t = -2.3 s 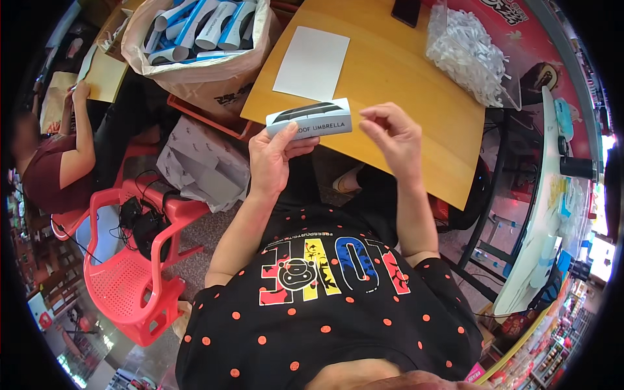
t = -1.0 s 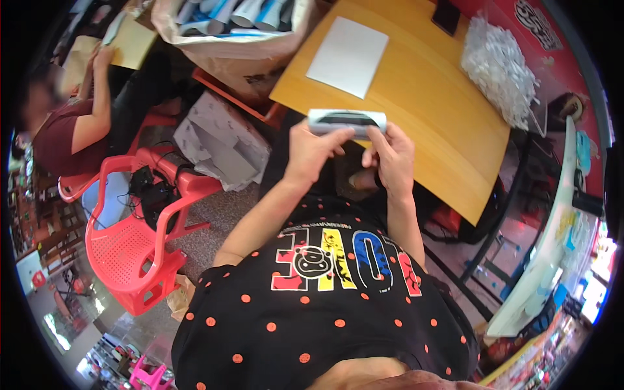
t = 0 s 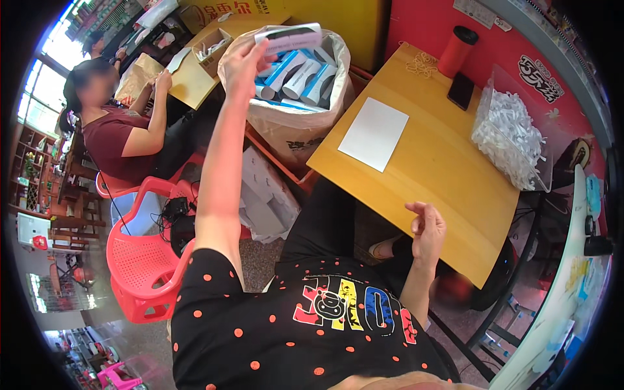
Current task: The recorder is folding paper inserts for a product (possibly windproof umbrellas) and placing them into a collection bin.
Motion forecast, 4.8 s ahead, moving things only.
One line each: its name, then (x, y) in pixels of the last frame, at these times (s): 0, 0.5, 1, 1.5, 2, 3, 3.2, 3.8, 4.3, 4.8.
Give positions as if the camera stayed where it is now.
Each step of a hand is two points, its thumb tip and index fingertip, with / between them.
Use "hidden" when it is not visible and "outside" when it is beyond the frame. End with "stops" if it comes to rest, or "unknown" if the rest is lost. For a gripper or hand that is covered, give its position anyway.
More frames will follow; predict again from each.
printed umbrella paper sleeve: (373, 134) (373, 134) (375, 129) (373, 133) (351, 197) (375, 199) (370, 203) (368, 211) stops
left hand: (264, 40)/(268, 44) (290, 172)/(293, 164) (333, 213)/(338, 208) (348, 211)/(355, 206) (328, 182)/(340, 167) (340, 206)/(345, 196) (345, 211)/(352, 208) (343, 220)/(354, 213) (347, 215)/(352, 211) (345, 213)/(355, 210)
right hand: (430, 205)/(416, 206) (384, 176)/(398, 144) (389, 162)/(390, 157) (391, 162)/(394, 165) (382, 236)/(377, 231) (397, 210)/(397, 207) (392, 217)/(394, 215) (397, 213)/(397, 216) (391, 213)/(393, 215) (390, 216)/(389, 212)

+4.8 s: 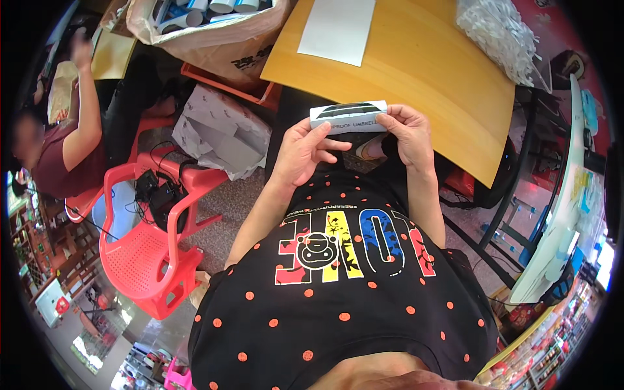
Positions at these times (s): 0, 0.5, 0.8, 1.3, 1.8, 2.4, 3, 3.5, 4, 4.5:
printed umbrella paper sleeve: (348, 117) (345, 119) (351, 118) (357, 114) (354, 113) (348, 104) (346, 94) (345, 96) (347, 104) (349, 110)
left hand: (325, 123)/(335, 117) (324, 121)/(336, 117) (332, 122)/(343, 121) (343, 119)/(351, 117) (338, 114)/(346, 114) (337, 118)/(343, 111) (343, 113)/(346, 105) (342, 116)/(344, 107) (343, 125)/(345, 112) (339, 129)/(343, 116)
right hand: (380, 116)/(378, 112) (377, 118)/(375, 114) (372, 122)/(369, 116) (379, 119)/(376, 114) (377, 120)/(371, 113) (386, 122)/(389, 120) (379, 113)/(381, 107) (381, 114)/(383, 110) (395, 109)/(391, 109) (385, 119)/(383, 122)

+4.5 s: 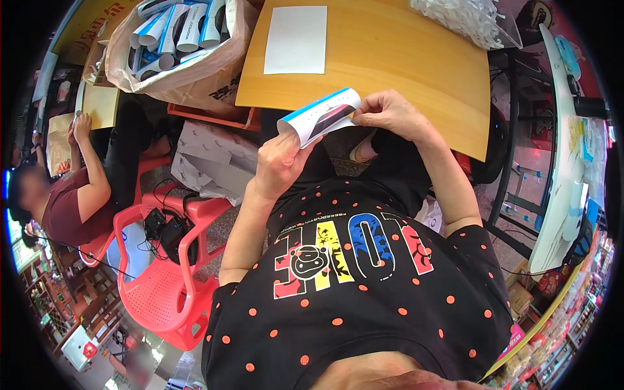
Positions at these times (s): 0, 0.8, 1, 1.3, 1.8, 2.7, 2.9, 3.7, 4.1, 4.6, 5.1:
printed umbrella paper sleeve: (320, 117) (314, 109) (315, 101) (300, 95) (311, 89) (327, 99) (331, 102) (144, 58) (152, 60) stops
printed umbrella paper sleeve: (296, 40) (296, 40) (296, 40) (296, 40) (296, 40) (296, 40) (296, 40) (296, 40) (296, 40) (300, 22) (324, 119)
left hand: (313, 137)/(314, 124) (310, 127)/(311, 115) (292, 108)/(303, 104) (275, 103)/(287, 96) (290, 98)/(302, 92) (329, 107)/(320, 100) (310, 107)/(320, 106) (160, 62)/(146, 71) (207, 89)/(193, 78) (295, 122)/(303, 119) (304, 112)/(298, 87)
right hand: (357, 118)/(357, 121) (454, 37)/(445, 35) outside (410, 18)/(406, 14) (352, 83)/(354, 83) (340, 102)/(339, 99) (354, 96)/(349, 102) (377, 98)/(368, 92) (321, 64)/(313, 24) (340, 45)/(337, 43) (380, 117)/(379, 115)

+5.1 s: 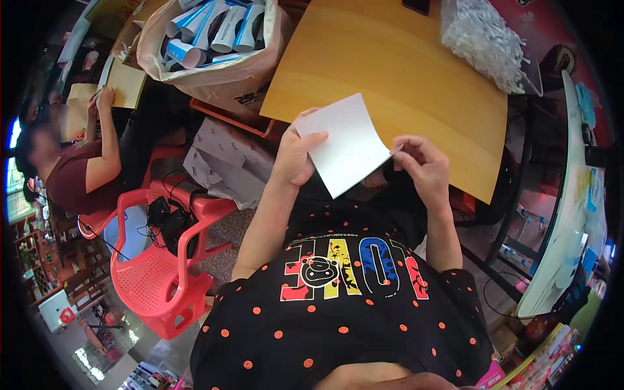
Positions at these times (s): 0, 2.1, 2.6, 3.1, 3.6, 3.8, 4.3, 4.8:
printed umbrella paper sleeve: (343, 144) (351, 138) (341, 143) (343, 143) (345, 142) (344, 143) (330, 137) (340, 134)
left hand: (325, 134)/(322, 108) (330, 149)/(340, 144) (321, 144)/(334, 142) (324, 146)/(338, 143) (333, 152)/(340, 144) (333, 153)/(340, 145) (324, 152)/(330, 144) (330, 153)/(332, 143)
right hand: (396, 151)/(395, 149) (386, 137)/(384, 131) (370, 142)/(366, 136) (370, 139)/(367, 138) (371, 137)/(368, 137) (369, 137)/(368, 137) (373, 149)/(372, 136) (376, 149)/(374, 143)

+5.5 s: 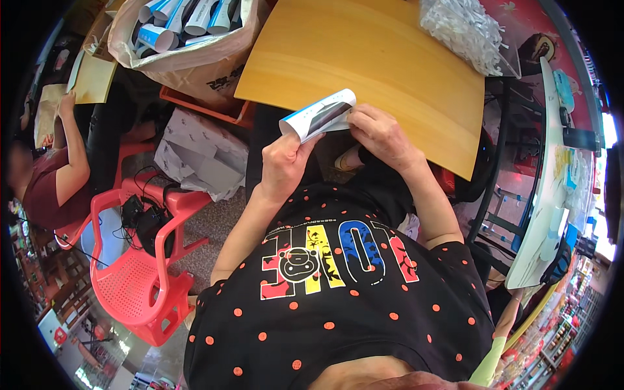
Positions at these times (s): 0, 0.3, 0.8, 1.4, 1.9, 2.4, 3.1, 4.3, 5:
printed umbrella paper sleeve: (319, 115) (321, 117) (325, 122) (319, 118) (323, 124) (318, 122) (318, 121) (308, 109) (312, 92)
white adhesive backing strip: hidden hidden hidden hidden hidden hidden (345, 125) (355, 170) hidden
right hand: (356, 129)/(355, 124) (354, 130)/(355, 123) (360, 126)/(359, 126) (359, 117)/(357, 118) (350, 127)/(349, 127) (350, 124)/(347, 122) (355, 127)/(356, 133) (392, 163)/(387, 158) (359, 96)/(363, 89)

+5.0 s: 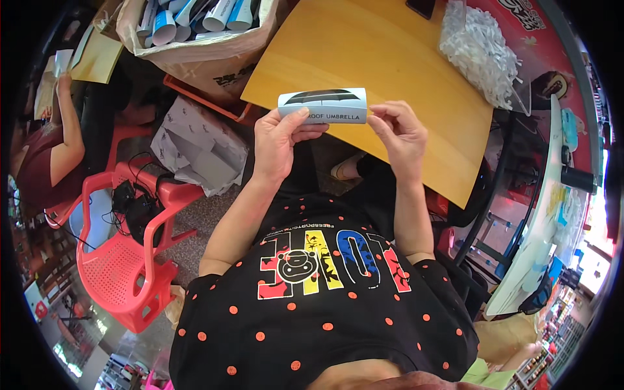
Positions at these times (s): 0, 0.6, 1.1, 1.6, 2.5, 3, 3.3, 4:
printed umbrella paper sleeve: (323, 106) (332, 113) (329, 122) (332, 130) (329, 135) (339, 129) stops
left hand: (302, 110)/(311, 105) (304, 110)/(325, 109) (302, 115)/(319, 116) (299, 123)/(317, 125) (306, 128)/(320, 132) (322, 138)/(334, 136) (325, 141)/(338, 142) (318, 133)/(339, 137)
right hand: (370, 118)/(375, 111) (371, 122)/(376, 118) (365, 133)/(368, 131) (362, 142)/(368, 139) (358, 151)/(359, 144) (367, 134)/(367, 129) (372, 128)/(372, 123) (369, 123)/(370, 117)

